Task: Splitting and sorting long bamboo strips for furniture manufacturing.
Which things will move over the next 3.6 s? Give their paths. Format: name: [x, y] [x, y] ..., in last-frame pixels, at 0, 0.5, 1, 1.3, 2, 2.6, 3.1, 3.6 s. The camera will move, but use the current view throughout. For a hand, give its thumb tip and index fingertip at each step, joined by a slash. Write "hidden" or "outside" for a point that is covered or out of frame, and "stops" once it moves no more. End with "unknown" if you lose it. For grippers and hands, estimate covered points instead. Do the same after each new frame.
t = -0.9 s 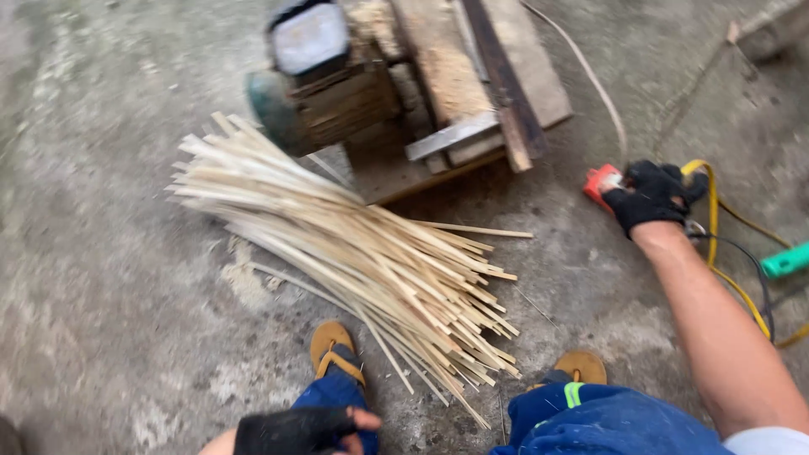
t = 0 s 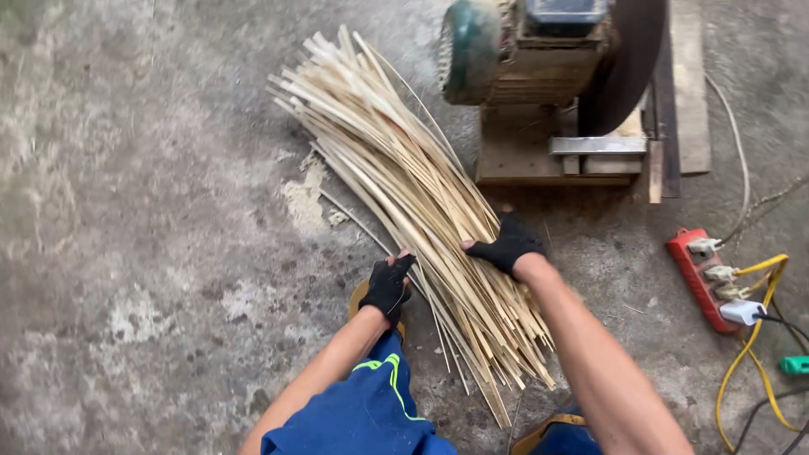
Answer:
bundle of long bamboo strips: [430, 215] [396, 227] [436, 228] [422, 240] [399, 267] [394, 255] [481, 259] [571, 296]
loose pile of bamboo strips: [404, 234] [355, 247] [303, 267] [347, 309] [347, 309] [347, 309] [289, 310] [382, 251]
left hand: [406, 256]/[399, 264] [404, 273]/[389, 260] [405, 264]/[383, 246] [405, 233]/[425, 229] [370, 256]/[412, 244] [378, 256]/[416, 246] [410, 335]/[424, 257] [383, 262]/[409, 245]
right hand: [463, 250]/[502, 212] [395, 247]/[440, 206] [438, 253]/[455, 231] [415, 295]/[433, 267] [466, 246]/[494, 231] [442, 272]/[438, 254] [459, 322]/[459, 293] [533, 331]/[539, 281]

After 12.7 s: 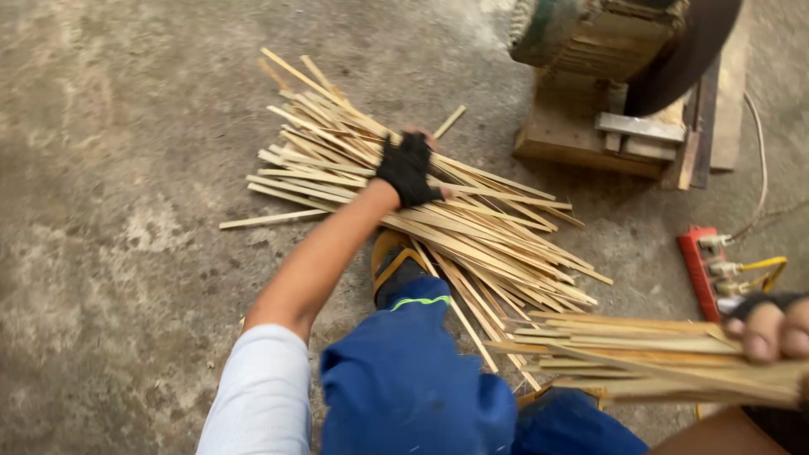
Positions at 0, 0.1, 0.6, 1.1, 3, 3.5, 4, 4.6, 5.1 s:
bundle of long bamboo strips: [733, 360] [742, 357] [785, 404] outside hidden hidden hidden hidden outside
loose pile of bamboo strips: [411, 202] [413, 201] [421, 237] [419, 243] outside stops
left hand: [451, 195]/[433, 137] [454, 181]/[429, 129] [454, 287]/[465, 238] [430, 260]/[444, 237] outside outside outside/[244, 431] [385, 402]/[364, 390] [351, 405]/[349, 354]
right hand: [803, 352]/outside [796, 357]/outside outside outside unknown

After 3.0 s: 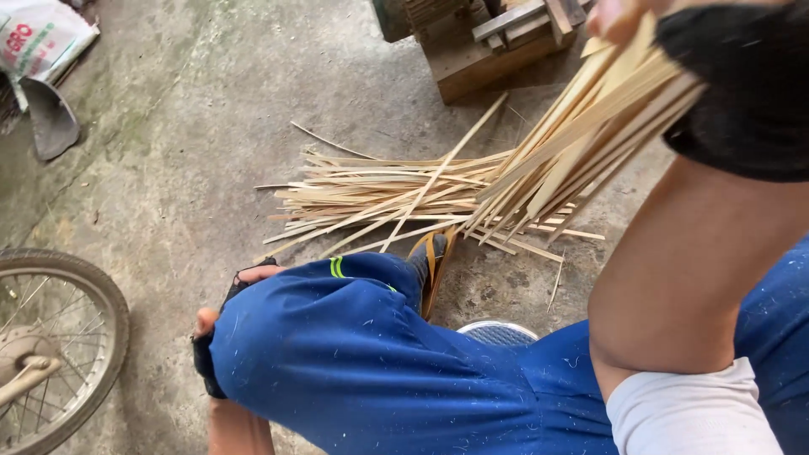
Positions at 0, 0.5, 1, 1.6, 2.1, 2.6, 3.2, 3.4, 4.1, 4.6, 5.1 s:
bundle of long bamboo strips: hidden hidden [747, 107] [602, 57] [560, 111] outside outside [789, 52] [580, 33] [568, 46] [558, 46]
loose pile of bamboo strips: [404, 192] [404, 192] [404, 192] [404, 192] [404, 192] [404, 192] [430, 261] [410, 263] stops
left hand: [206, 307]/[261, 273] [225, 263]/[296, 243] [219, 315]/[264, 303] [398, 318]/[386, 324] [356, 310]/[349, 287] [583, 63]/[574, 6] [464, 273]/[464, 246] [517, 191]/[510, 157] [609, 39]/[585, 2] [599, 58]/[587, 32] [581, 83]/[587, 35]

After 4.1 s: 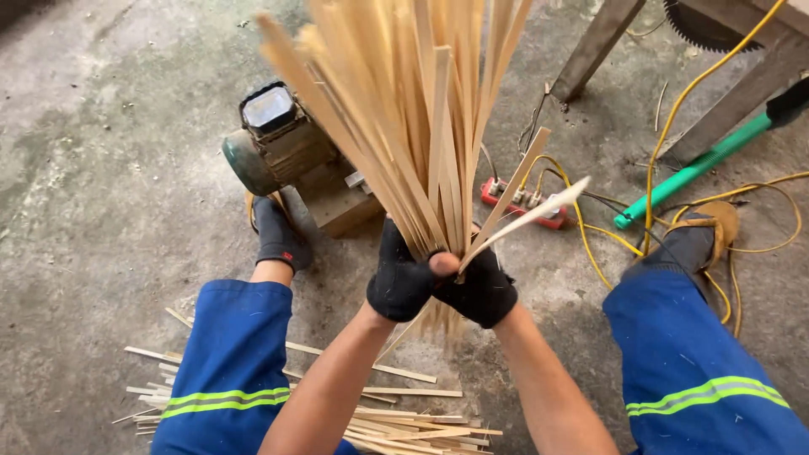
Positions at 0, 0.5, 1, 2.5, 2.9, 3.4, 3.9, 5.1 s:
bundle of long bamboo strips: [436, 215] [431, 220] [421, 221] [416, 285] [427, 295] [424, 291] [427, 295] [430, 301]
single thin bamboo strip: hidden hidden hidden hidden [446, 240] [452, 150] [436, 231] [467, 271]
left hand: [452, 253]/[434, 190] [457, 243]/[445, 205] [444, 273]/[446, 210] [398, 251]/[412, 243] [401, 258]/[413, 260] stops
right hand: [434, 259]/[433, 219] [426, 276]/[453, 205] [418, 254]/[434, 185] [420, 266]/[419, 264] [445, 241]/[442, 236] [447, 152]/[449, 134] [428, 218]/[430, 220] [439, 276]/[446, 273]

